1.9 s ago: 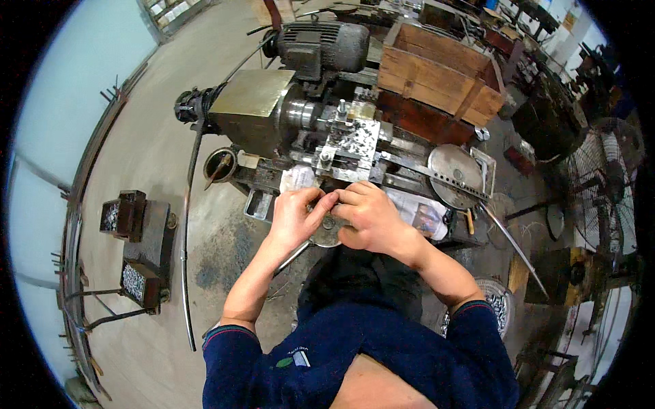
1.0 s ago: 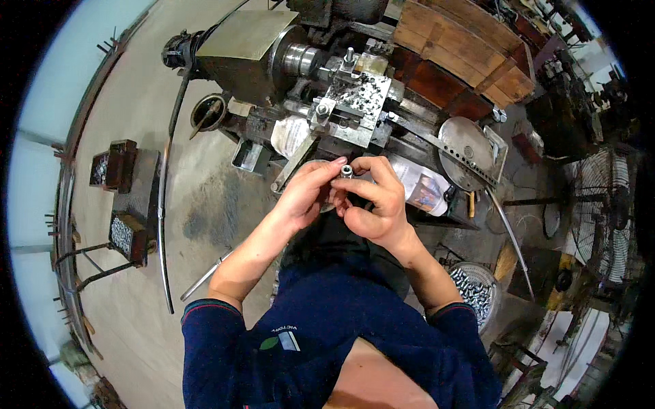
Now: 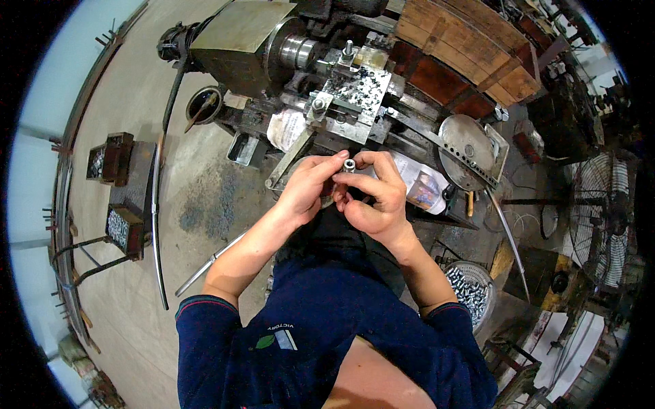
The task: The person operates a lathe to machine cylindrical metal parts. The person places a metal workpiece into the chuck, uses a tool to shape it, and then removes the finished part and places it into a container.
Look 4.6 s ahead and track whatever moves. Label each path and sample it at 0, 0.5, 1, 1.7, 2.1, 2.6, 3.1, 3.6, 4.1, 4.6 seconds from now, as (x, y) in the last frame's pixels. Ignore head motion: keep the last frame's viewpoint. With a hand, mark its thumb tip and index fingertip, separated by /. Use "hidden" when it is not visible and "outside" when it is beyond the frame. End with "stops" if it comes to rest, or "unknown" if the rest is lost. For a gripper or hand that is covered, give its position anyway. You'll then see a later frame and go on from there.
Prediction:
small cylindrical metal part: (349, 166) (350, 160) (349, 158) (411, 107) (494, 37) hidden hidden hidden hidden hidden
small cylindrical metal part: hidden hidden hidden hidden hidden hidden hidden (409, 191) (332, 167) (290, 154)
left hand: (342, 153)/(349, 173) (337, 152)/(347, 175) (335, 151)/(343, 179) (275, 150)/(286, 148) (147, 141)/(147, 134) (163, 164)/(164, 164) (145, 160)/(148, 159) (341, 157)/(338, 147) (335, 171)/(326, 180) (296, 157)/(291, 165)
right hand: (351, 200)/(345, 175) (359, 200)/(349, 175) (355, 197)/(344, 173) (414, 149)/(409, 121) (465, 63)/(475, 42) (458, 273)/(465, 269) (468, 277)/(472, 277) (400, 226)/(404, 194) (344, 208)/(336, 183) (316, 190)/(299, 170)

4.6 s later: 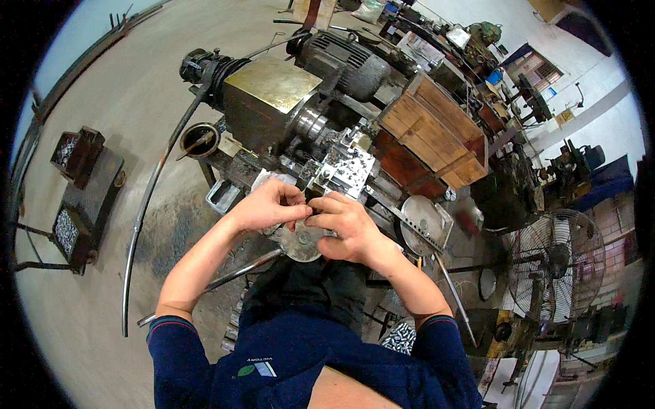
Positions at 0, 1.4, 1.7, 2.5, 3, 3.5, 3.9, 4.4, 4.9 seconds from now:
small cylindrical metal part: (308, 210) (326, 132) (333, 136) stops
long curved chuck lever: (150, 184) (122, 163) (143, 144) (152, 142) stops
steel carriage lever with large disc: (456, 299) (456, 299) (456, 299) (449, 299) (404, 316) (427, 314) (457, 298) (468, 298) (468, 298)
lathe tool slide with tool posts: (345, 170) (345, 170) (345, 170) (320, 168) (331, 165) (333, 165) (332, 167) (346, 171) (346, 171)
left hand: (311, 213)/(301, 219) (106, 190)/(104, 186) (141, 164)/(137, 157) (200, 218)/(200, 206) (242, 274)/(241, 266) (237, 273)/(235, 266) (205, 190)/(199, 180) (217, 202)/(210, 196) (162, 183)/(159, 172)
right hand: (323, 242)/(311, 224) (326, 147)/(330, 141) (361, 171)/(360, 152) (443, 308)/(449, 305) (387, 336)/(389, 334) (422, 328)/(428, 331) (433, 301)/(452, 289) (427, 260)/(435, 243) (349, 124)/(352, 97)

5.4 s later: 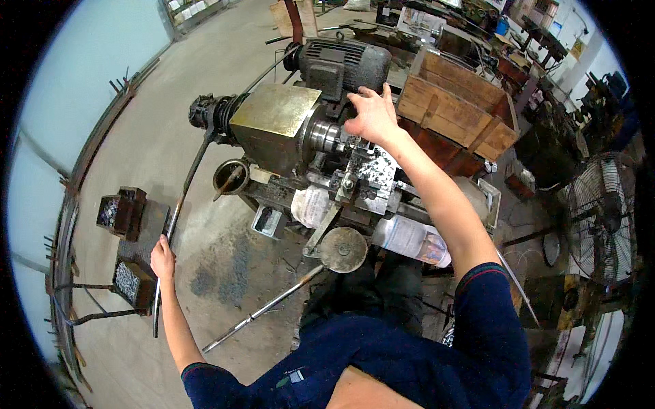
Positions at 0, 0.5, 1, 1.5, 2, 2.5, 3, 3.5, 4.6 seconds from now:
small cylindrical metal part: (344, 144) (392, 104) (437, 70) hidden hidden hidden hidden hidden hidden
small cylindrical metal part: hidden hidden hidden hidden hidden (460, 252) (358, 222) (337, 168) (347, 141)
long curved chuck lever: (182, 194) (197, 197) (198, 196) (199, 201) (199, 201) (199, 201) (199, 201) (199, 201) (170, 204)
left hand: (163, 235)/(169, 246) (196, 249)/(191, 259) (201, 235)/(199, 238) (181, 239)/(181, 237) (188, 224)/(187, 229) (247, 217)/(239, 202) (350, 230)/(342, 235) (276, 215)/(275, 202) (154, 246)/(151, 244)
right hand: (349, 117)/(352, 102) (342, 157)/(342, 145) (437, 92)/(438, 75) (505, 282)/(508, 274) (475, 331)/(478, 329) (462, 275)/(462, 258) (362, 263)/(350, 239) (352, 195)/(340, 181) (354, 157)/(345, 150)

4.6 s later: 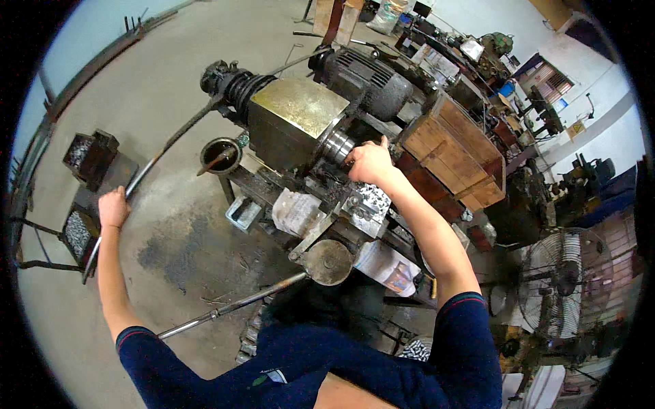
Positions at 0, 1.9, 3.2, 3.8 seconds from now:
long curved chuck lever: (154, 162) (189, 159) (189, 159) (195, 180)
steel carriage lever with large disc: hidden (415, 334) (479, 320) (479, 320)
lathe tool slide with tool posts: (366, 202) (346, 183) (374, 198) (374, 198)
left hand: (121, 201)/(119, 198) (206, 241)/(205, 234) (223, 208)/(220, 198) (166, 220)/(153, 227)
right hand: (359, 175)/(350, 166) (400, 355)/(399, 358) (428, 251)/(434, 237) (340, 175)/(341, 165)

